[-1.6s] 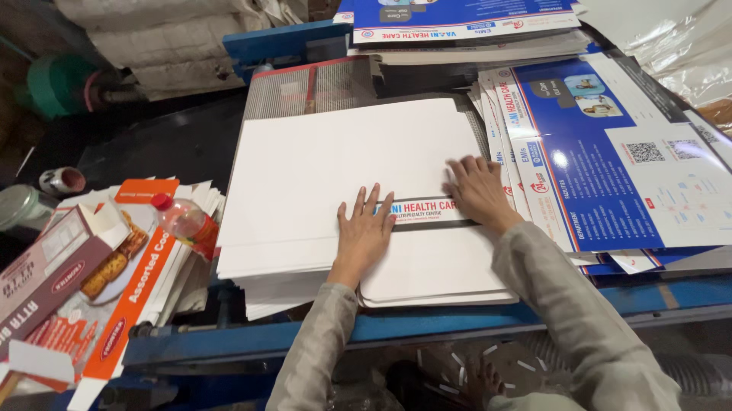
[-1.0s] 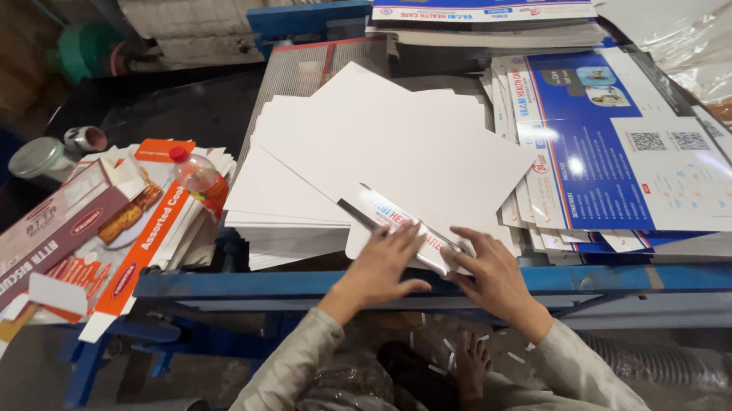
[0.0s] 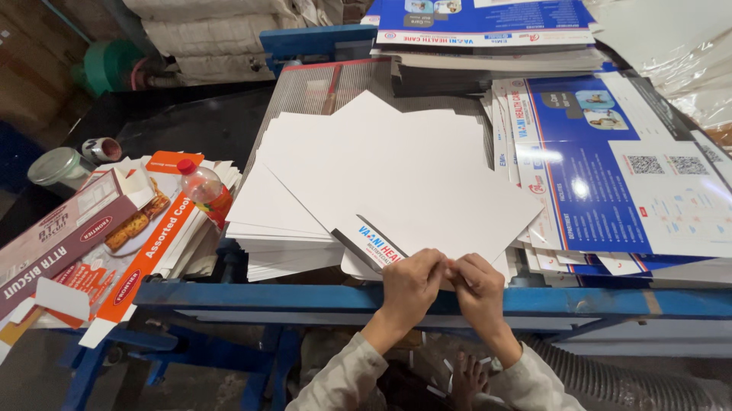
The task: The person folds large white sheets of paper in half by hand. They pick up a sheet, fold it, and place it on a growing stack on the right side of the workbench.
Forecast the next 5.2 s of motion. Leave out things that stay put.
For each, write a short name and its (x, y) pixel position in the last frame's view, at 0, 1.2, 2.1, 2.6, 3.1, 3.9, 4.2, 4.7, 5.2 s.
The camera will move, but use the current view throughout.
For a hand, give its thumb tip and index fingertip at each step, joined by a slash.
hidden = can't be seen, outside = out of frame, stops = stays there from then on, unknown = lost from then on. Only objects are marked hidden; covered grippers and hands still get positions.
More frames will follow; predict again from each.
white folder sheet with blue printed side: (395, 183) (393, 72) hidden hidden (632, 173) (612, 164) stops
white folder sheet with blue printed side: hidden (367, 183) (367, 183) (367, 183) (367, 183) (356, 174) (357, 175) (363, 169) (363, 167)
left hand: (445, 259)/(444, 262) (292, 105)/(303, 103) (425, 209)/(428, 125) (354, 312)/(362, 241) (363, 308)/(369, 239) (359, 252)/(352, 238) (375, 211)/(348, 189) (425, 207)/(412, 182) (383, 200)/(368, 170)
right hand: (449, 269)/(448, 264) (539, 212)/(606, 154) unknown

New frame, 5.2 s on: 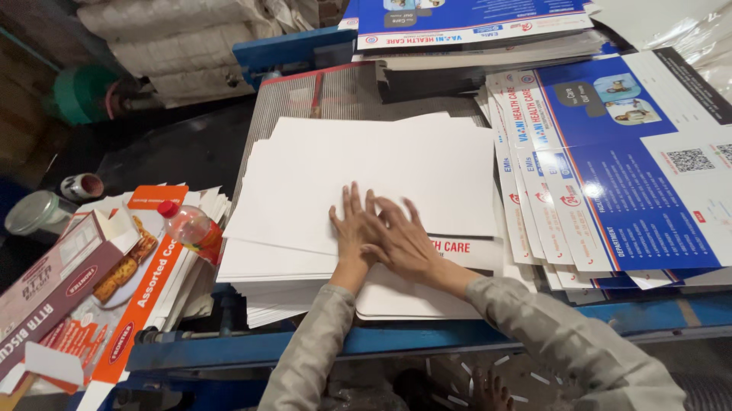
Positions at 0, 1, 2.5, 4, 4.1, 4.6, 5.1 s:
white folder sheet with blue printed side: (366, 188) (396, 215) (397, 222) (428, 202) (428, 203) (420, 200) (424, 207)
left hand: (390, 219)/(371, 188) (287, 196)/(297, 197) (407, 338)/(391, 327) (435, 297)/(434, 289) (436, 299)/(433, 292) (439, 306)/(441, 300) (440, 310)/(442, 302)
right hand: (371, 241)/(372, 202) (401, 337)/(386, 333) (459, 316)/(449, 303) (441, 296)/(438, 286) (439, 298)/(437, 290) (443, 303)/(442, 297) (443, 303)/(448, 298)

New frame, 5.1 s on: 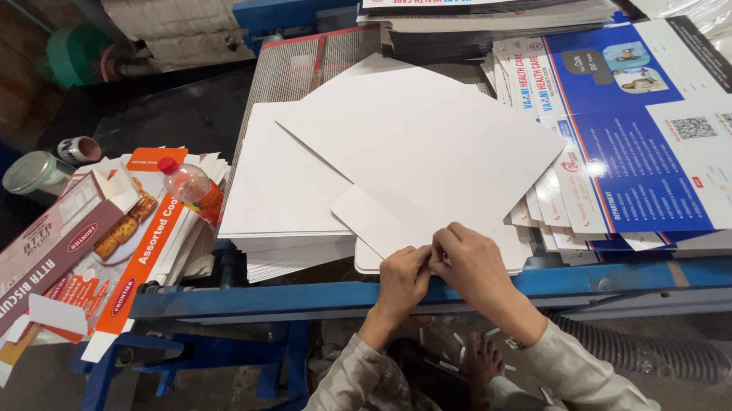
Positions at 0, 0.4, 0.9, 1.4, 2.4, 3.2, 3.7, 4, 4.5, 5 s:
white folder sheet with blue printed side: (417, 154) (413, 156) (423, 170) (363, 163) (348, 148) (339, 154) (343, 163) (357, 162) (371, 148) (392, 190)
left hand: (432, 259)/(434, 252) (442, 254)/(435, 251) (457, 263)/(457, 260) (361, 211)/(354, 209) (383, 210)/(390, 183) (380, 210)/(384, 189) (452, 199)/(445, 173) (354, 180)/(335, 161) (451, 249)/(444, 208) (445, 253)/(446, 244)
right hand: (435, 252)/(440, 246) (588, 290)/(598, 269) (482, 258)/(488, 252) (494, 222)/(497, 217) (401, 186)/(415, 146) (466, 220)/(465, 186) (478, 215)/(471, 187) (479, 224)/(476, 206) (475, 224)/(474, 211) (520, 264)/(510, 259)

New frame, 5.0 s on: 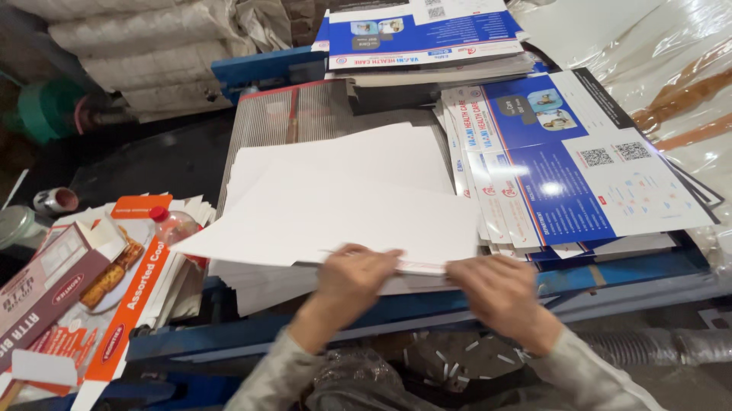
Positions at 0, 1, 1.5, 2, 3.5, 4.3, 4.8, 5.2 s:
white folder sheet with blue printed side: (337, 217) (583, 142) (534, 146) stops
white folder sheet with blue printed side: hidden (333, 195) (333, 195) (327, 195) (330, 204) (332, 192) (345, 166) (326, 165)
left hand: (398, 266)/(399, 259) (346, 282)/(319, 249) (342, 290)/(326, 264) (387, 298)/(374, 235) (424, 221)/(418, 199) (320, 230)/(327, 231) (276, 193)/(275, 194) (332, 275)/(327, 262)
right hand: (457, 270)/(449, 266) (682, 208)/(691, 217) (477, 267)/(480, 210) (442, 282)/(412, 235) (429, 230)/(430, 220) (447, 235)/(454, 226) (377, 276)/(360, 271) (337, 268)/(339, 268)

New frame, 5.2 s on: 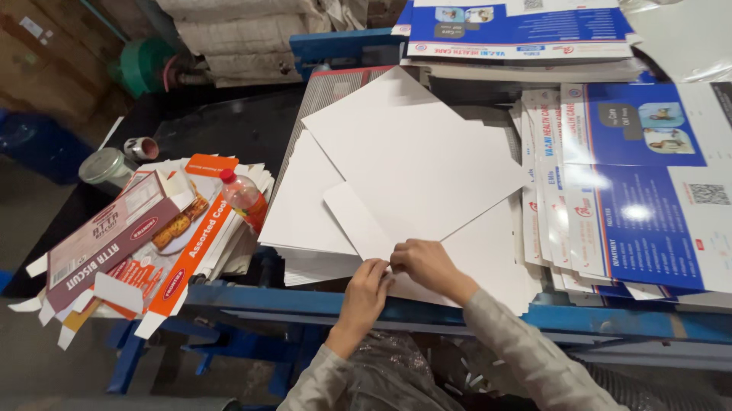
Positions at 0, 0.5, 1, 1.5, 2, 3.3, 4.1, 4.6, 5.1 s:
white folder sheet with blue printed side: (409, 162) (413, 163) (415, 164) (412, 162) (416, 157) (418, 157) (425, 179) (402, 184) (402, 184)
left hand: (391, 274)/(387, 259) (388, 272)/(356, 249) (389, 288)/(374, 252) (426, 259)/(429, 251) (426, 259)/(427, 256) (423, 261)/(423, 260) (457, 281)/(458, 273) (449, 260)/(448, 234) (423, 225)/(417, 201)
right hand: (395, 267)/(398, 268) (393, 267)/(393, 245) (404, 265)/(402, 256) (438, 257)/(433, 244) (428, 260)/(426, 253) (428, 261)/(427, 254) (498, 311)/(502, 297) (484, 278)/(489, 276) (494, 259)/(504, 262)

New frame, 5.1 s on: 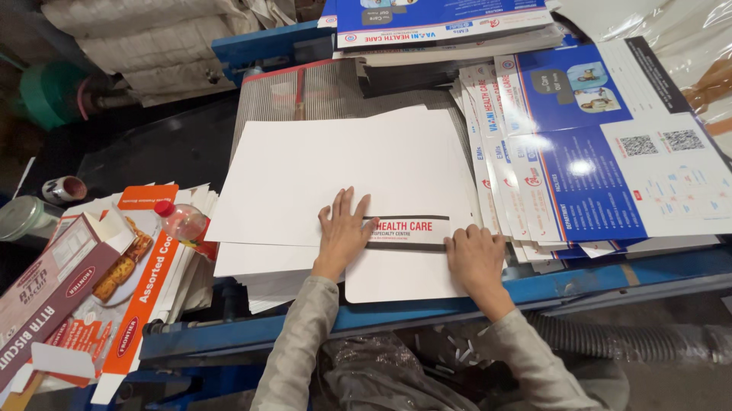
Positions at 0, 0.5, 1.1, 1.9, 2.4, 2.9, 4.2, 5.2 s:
white folder sheet with blue printed side: (349, 183) (333, 181) (335, 182) (346, 180) (365, 213) (347, 223) (602, 152) (611, 147)
left hand: (377, 220)/(366, 197) (367, 227)/(364, 194) (365, 219)/(355, 196) (341, 197)/(324, 180) (436, 304)/(431, 278) (437, 299)/(432, 290) (367, 299)/(343, 267) (379, 306)/(358, 270)
right hand: (449, 240)/(458, 241) (321, 216)/(335, 185) (428, 212)/(425, 175) (423, 243)/(426, 225) (451, 295)/(454, 287) (472, 278)/(466, 286) (715, 210)/outside (474, 282)/(465, 261)

